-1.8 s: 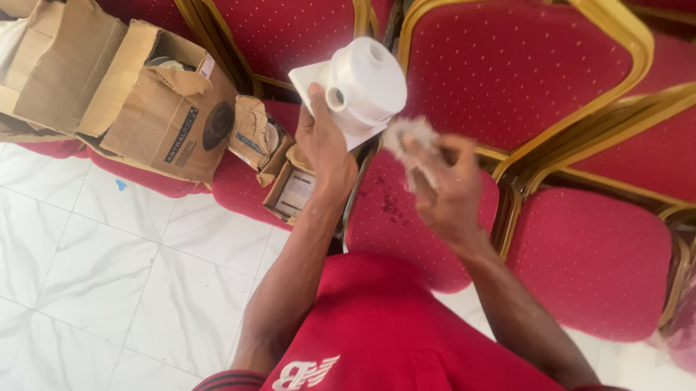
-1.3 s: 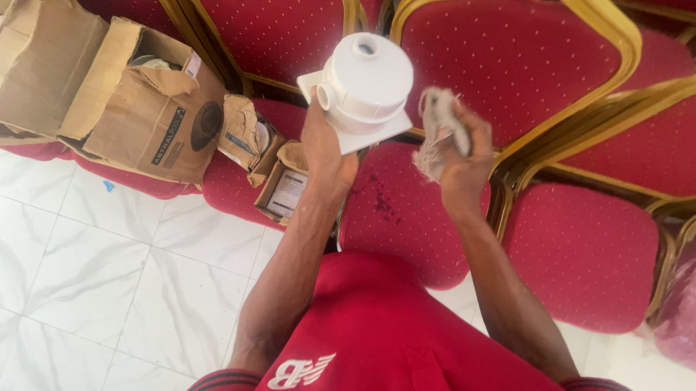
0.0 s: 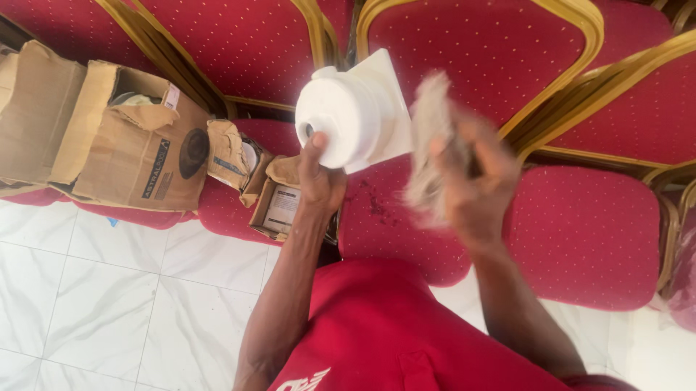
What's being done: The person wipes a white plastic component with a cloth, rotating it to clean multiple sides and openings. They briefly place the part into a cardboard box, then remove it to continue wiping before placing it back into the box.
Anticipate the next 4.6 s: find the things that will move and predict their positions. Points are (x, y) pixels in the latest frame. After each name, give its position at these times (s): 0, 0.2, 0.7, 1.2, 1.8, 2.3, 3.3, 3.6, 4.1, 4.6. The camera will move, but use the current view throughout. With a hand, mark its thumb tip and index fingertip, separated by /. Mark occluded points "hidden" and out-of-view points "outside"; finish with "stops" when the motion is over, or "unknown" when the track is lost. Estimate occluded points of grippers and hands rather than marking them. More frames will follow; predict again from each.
white plastic junction box with square flange: (350, 114) (363, 129) (329, 99) (338, 112) (354, 117) (319, 118) (347, 126) (355, 117) (366, 128) (363, 110)
frayed beige cloth: (433, 150) (392, 62) (397, 193) (384, 133) (406, 115) (358, 152) (397, 79) (328, 165) (429, 70) (336, 142)
left hand: (323, 136)/(328, 103) (355, 161)/(339, 95) (307, 123)/(295, 98) (329, 120)/(307, 110) (299, 135)/(340, 105) (287, 140)/(313, 114) (301, 125)/(331, 105) (319, 123)/(350, 106) (326, 122)/(354, 110) (318, 117)/(353, 105)
right hand: (439, 139)/(442, 109) (402, 78)/(400, 60) (401, 167)/(399, 153) (373, 159)/(375, 130) (418, 115)/(412, 96) (356, 174)/(356, 152) (390, 109)/(386, 93) (333, 184)/(311, 179) (439, 43)/(446, 18) (358, 169)/(335, 159)

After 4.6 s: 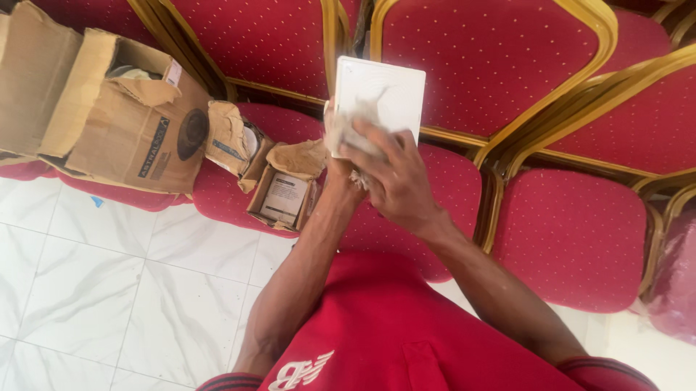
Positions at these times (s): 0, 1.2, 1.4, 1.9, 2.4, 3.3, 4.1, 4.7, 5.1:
white plastic junction box with square flange: (381, 103) (385, 121) (380, 123) (372, 112) (377, 125) (392, 118) (380, 104) (373, 99) (372, 103)
frayed beige cloth: (353, 133) (428, 111) (418, 83) (458, 113) (427, 103) (449, 113) (436, 116) (432, 113) (437, 99)
left hand: (336, 107)/(370, 98) (393, 143)/(350, 95) (399, 149)/(345, 100) (394, 148)/(327, 97) (403, 170)/(363, 101) (418, 164)/(362, 101) (400, 129)/(340, 86) (350, 107)/(340, 79) (356, 117)/(338, 80)
right hand: (373, 161)/(351, 149) (436, 138)/(428, 114) (414, 153)/(409, 97) (449, 128)/(470, 99) (411, 96)/(403, 87) (441, 101)/(439, 78) (424, 107)/(424, 90) (424, 119)/(442, 84) (426, 83)/(429, 74)

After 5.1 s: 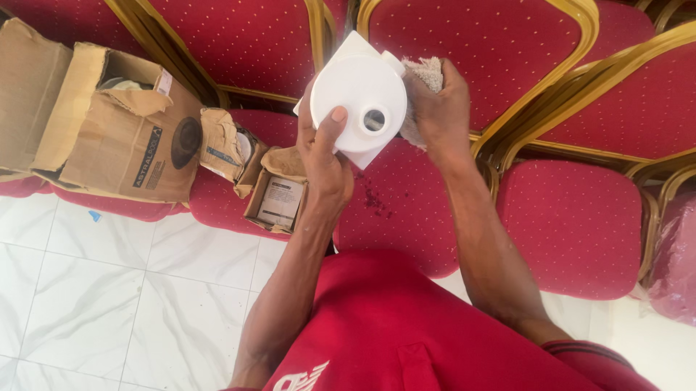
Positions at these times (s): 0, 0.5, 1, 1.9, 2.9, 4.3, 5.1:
white plastic junction box with square flange: (355, 100) (344, 103) (350, 103) (360, 105) (372, 83) (369, 99) (380, 118)
frayed beige cloth: (420, 92) (411, 105) (409, 98) (418, 84) (419, 119) (456, 123) (435, 83)
left hand: (339, 114)/(320, 79) (324, 114)/(312, 82) (332, 106)/(315, 84) (339, 122)/(330, 79) (361, 107)/(333, 83) (341, 124)/(333, 95) (354, 142)/(344, 90)
right hand: (407, 77)/(410, 67) (394, 90)/(403, 79) (401, 88)/(404, 80) (401, 68)/(403, 77) (423, 95)/(418, 96) (458, 90)/(450, 88) (416, 83)/(424, 79)

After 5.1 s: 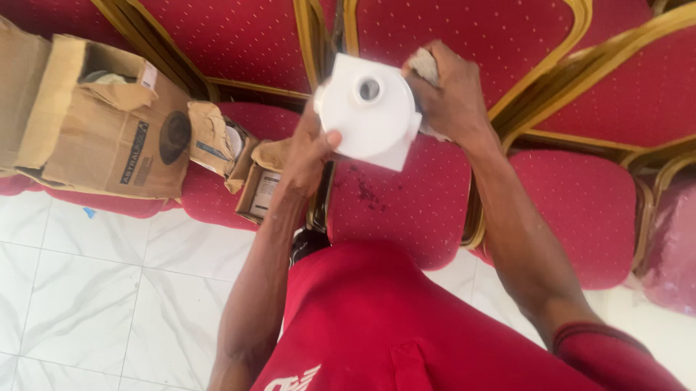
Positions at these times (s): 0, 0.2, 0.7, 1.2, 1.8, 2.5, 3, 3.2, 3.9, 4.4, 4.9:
white plastic junction box with square flange: (368, 112) (373, 118) (384, 147) (396, 164) (373, 107) (372, 118) (370, 126) (382, 120) (356, 114) (362, 102) (345, 113)
frayed beige cloth: (424, 76) (444, 69) (428, 130) (377, 107) (413, 92) (415, 83) (371, 126) (386, 157) (389, 115) (426, 106) (372, 66)
left hand: (340, 137)/(331, 84) (345, 137)/(338, 95) (349, 138)/(368, 119) (378, 169)/(377, 122) (378, 113)/(349, 90) (331, 105)/(348, 83) (335, 115)/(361, 103) (337, 115)/(373, 107) (320, 110)/(347, 98) (336, 103)/(307, 76) (320, 110)/(301, 96)
right hand: (405, 76)/(414, 71) (436, 57)/(446, 38) (396, 91)/(392, 103) (371, 104)/(367, 101) (399, 123)/(414, 107) (420, 81)/(434, 59) (365, 155)/(369, 112) (387, 180)/(390, 149) (374, 140)/(382, 110) (411, 124)/(420, 74) (377, 67)/(366, 51)

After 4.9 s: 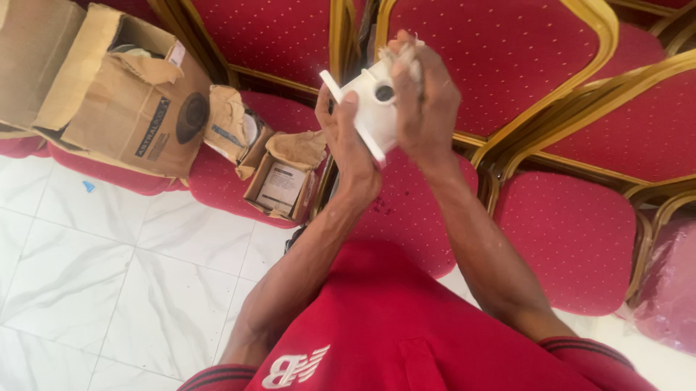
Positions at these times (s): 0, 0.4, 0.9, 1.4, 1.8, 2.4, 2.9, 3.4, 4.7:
white plastic junction box with square flange: (370, 106) (357, 113) (365, 115) (386, 119) (376, 107) (355, 109) (368, 105) (335, 107) (387, 100)
frayed beige cloth: (402, 63) (413, 137) (383, 86) (416, 152) (389, 102) (374, 119) (393, 113) (416, 138) (434, 130)
left hand: (348, 99)/(327, 86) (305, 89)/(357, 77) (346, 83)/(339, 80) (345, 89)/(370, 88) (369, 93)/(341, 78) (316, 91)/(338, 85) (336, 85)/(340, 74) (274, 90)/(331, 71) (353, 92)/(321, 76)
right hand: (408, 64)/(398, 48) (400, 134)/(394, 122) (371, 98)/(369, 98) (400, 157)/(397, 145) (383, 114)/(384, 100) (356, 139)/(353, 142) (374, 125)/(370, 116) (404, 145)/(398, 139) (437, 105)/(437, 80)

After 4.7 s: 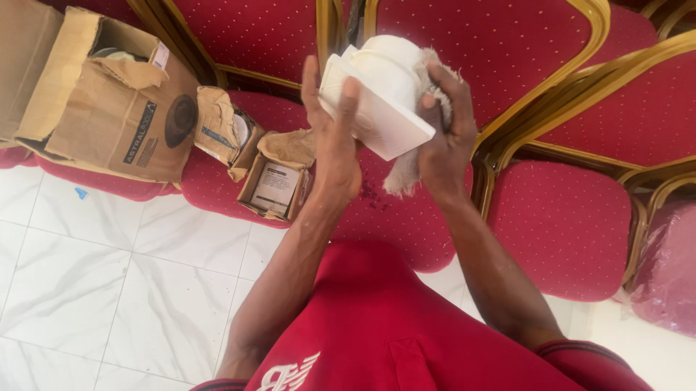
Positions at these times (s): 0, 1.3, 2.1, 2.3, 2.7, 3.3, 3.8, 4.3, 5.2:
white plastic junction box with square flange: (377, 96) (366, 118) (378, 138) (376, 140) (381, 122) (376, 112) (373, 112) (387, 143) (372, 128)
frayed beige cloth: (426, 125) (411, 99) (423, 148) (422, 143) (435, 106) (418, 104) (452, 124) (421, 115) (460, 114)
left hand: (341, 89)/(309, 72) (386, 116)/(341, 84) (348, 104)/(360, 103) (340, 104)/(364, 104) (418, 141)/(341, 70) (378, 102)/(333, 81) (348, 106)/(331, 84) (390, 164)/(352, 92) (344, 120)/(347, 100)
right hand: (429, 99)/(427, 73) (401, 103)/(405, 65) (411, 153)/(433, 122) (414, 150)/(435, 120) (419, 123)/(451, 80) (412, 113)/(427, 72) (452, 119)/(457, 89) (394, 90)/(380, 87) (482, 92)/(486, 71)

